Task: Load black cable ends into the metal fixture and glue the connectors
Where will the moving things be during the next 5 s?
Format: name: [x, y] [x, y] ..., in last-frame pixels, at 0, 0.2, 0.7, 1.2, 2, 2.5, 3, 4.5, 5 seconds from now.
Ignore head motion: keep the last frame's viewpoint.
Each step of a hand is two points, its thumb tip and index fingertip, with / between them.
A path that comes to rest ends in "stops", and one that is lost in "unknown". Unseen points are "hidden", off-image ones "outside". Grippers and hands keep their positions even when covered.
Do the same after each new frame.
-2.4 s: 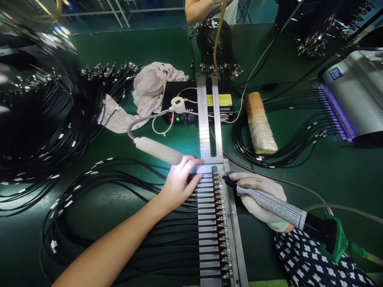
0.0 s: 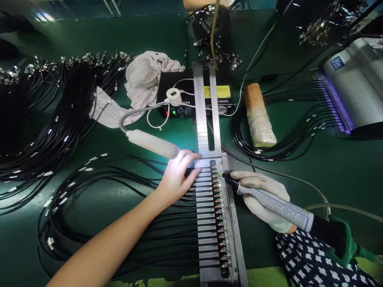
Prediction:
black glue syringe with white label: [288, 211] [286, 208] [286, 208] [288, 211] [286, 208] [288, 221] [290, 219] [289, 219] [291, 230]
right hand: [241, 193]/[239, 188] [240, 189]/[237, 184] [239, 190]/[237, 185] [240, 193]/[238, 187] [240, 190]/[238, 183] [240, 202]/[238, 194] [240, 199]/[239, 192] [240, 199]/[238, 191] [240, 207]/[239, 199]

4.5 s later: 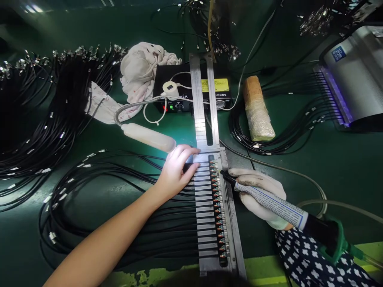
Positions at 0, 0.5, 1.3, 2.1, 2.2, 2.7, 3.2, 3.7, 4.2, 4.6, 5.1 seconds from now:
black glue syringe with white label: [285, 210] [287, 220] [290, 220] [288, 218] [291, 222] [291, 230] [292, 230] [295, 231] [293, 228] [291, 228] [295, 239]
right hand: [238, 191]/[236, 184] [238, 200]/[236, 192] [241, 199]/[239, 193] [239, 198]/[238, 190] [243, 199]/[241, 192] [240, 208]/[238, 198] [242, 210]/[240, 199] [243, 209]/[240, 199] [243, 206]/[240, 199] [241, 205]/[238, 198] [243, 215]/[241, 206]

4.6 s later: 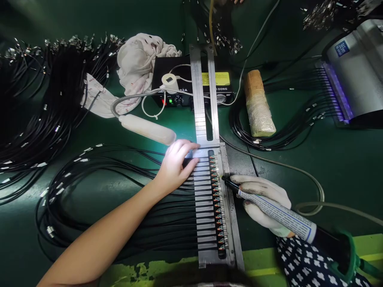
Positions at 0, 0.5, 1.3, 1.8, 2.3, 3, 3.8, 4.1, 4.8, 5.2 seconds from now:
black glue syringe with white label: [291, 221] [294, 231] [296, 231] [296, 231] [294, 230] [297, 241] stops
right hand: [241, 199]/[239, 192] [243, 209]/[241, 200] [244, 209]/[241, 200] [244, 208]/[241, 198] [244, 206]/[241, 198] [244, 217]/[241, 204] stops

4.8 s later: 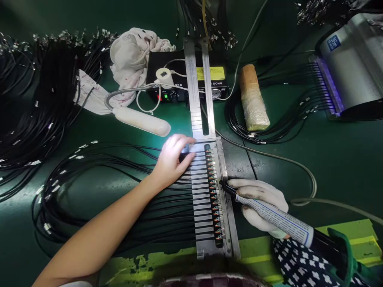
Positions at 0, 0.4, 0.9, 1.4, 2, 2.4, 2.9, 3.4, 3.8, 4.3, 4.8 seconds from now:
black glue syringe with white label: [289, 225] [290, 225] [297, 231] [291, 234] [292, 234] [292, 234] [290, 230] [290, 230] [307, 247] [293, 242] [294, 242]
right hand: [239, 206]/[237, 194] [240, 206]/[238, 195] [245, 208]/[243, 197] [239, 213]/[237, 201] [240, 213]/[238, 203] [241, 213]/[239, 203] [240, 211]/[238, 198] [240, 212]/[239, 199] [253, 223]/[248, 208] [241, 219]/[239, 208] [242, 220]/[238, 207]

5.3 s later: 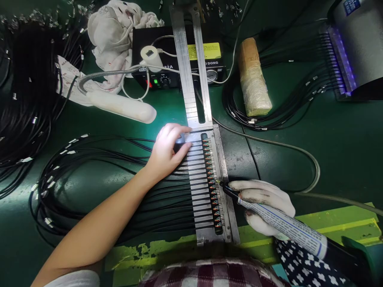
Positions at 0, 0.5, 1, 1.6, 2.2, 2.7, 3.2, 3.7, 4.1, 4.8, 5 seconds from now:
black glue syringe with white label: [297, 232] [296, 230] [310, 249] [298, 238] [297, 239] [300, 240] [297, 236] [314, 261] [301, 252] [303, 253] [303, 254]
right hand: [242, 208]/[239, 199] [242, 209]/[239, 195] [250, 219]/[245, 205] [244, 221]/[239, 203] [242, 217]/[238, 202] [245, 215]/[241, 205] [242, 214]/[239, 203] [255, 231]/[248, 214] [244, 221]/[240, 211] [249, 230]/[241, 214] [249, 229]/[241, 214]

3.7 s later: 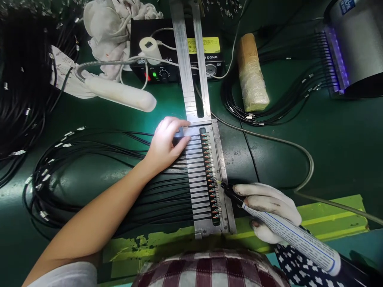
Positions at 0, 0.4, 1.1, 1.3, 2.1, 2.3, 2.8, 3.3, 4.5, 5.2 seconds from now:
black glue syringe with white label: [305, 242] [294, 236] [296, 236] [296, 237] [300, 241] [300, 248] [297, 245] [299, 249] [297, 244] [299, 256]
right hand: [251, 218]/[244, 203] [241, 211]/[237, 201] [245, 218]/[238, 204] [246, 217]/[238, 203] [249, 217]/[243, 205] [247, 223]/[241, 211] [247, 223]/[240, 209] [249, 225]/[241, 212] [245, 218]/[240, 207] [246, 230]/[241, 215]

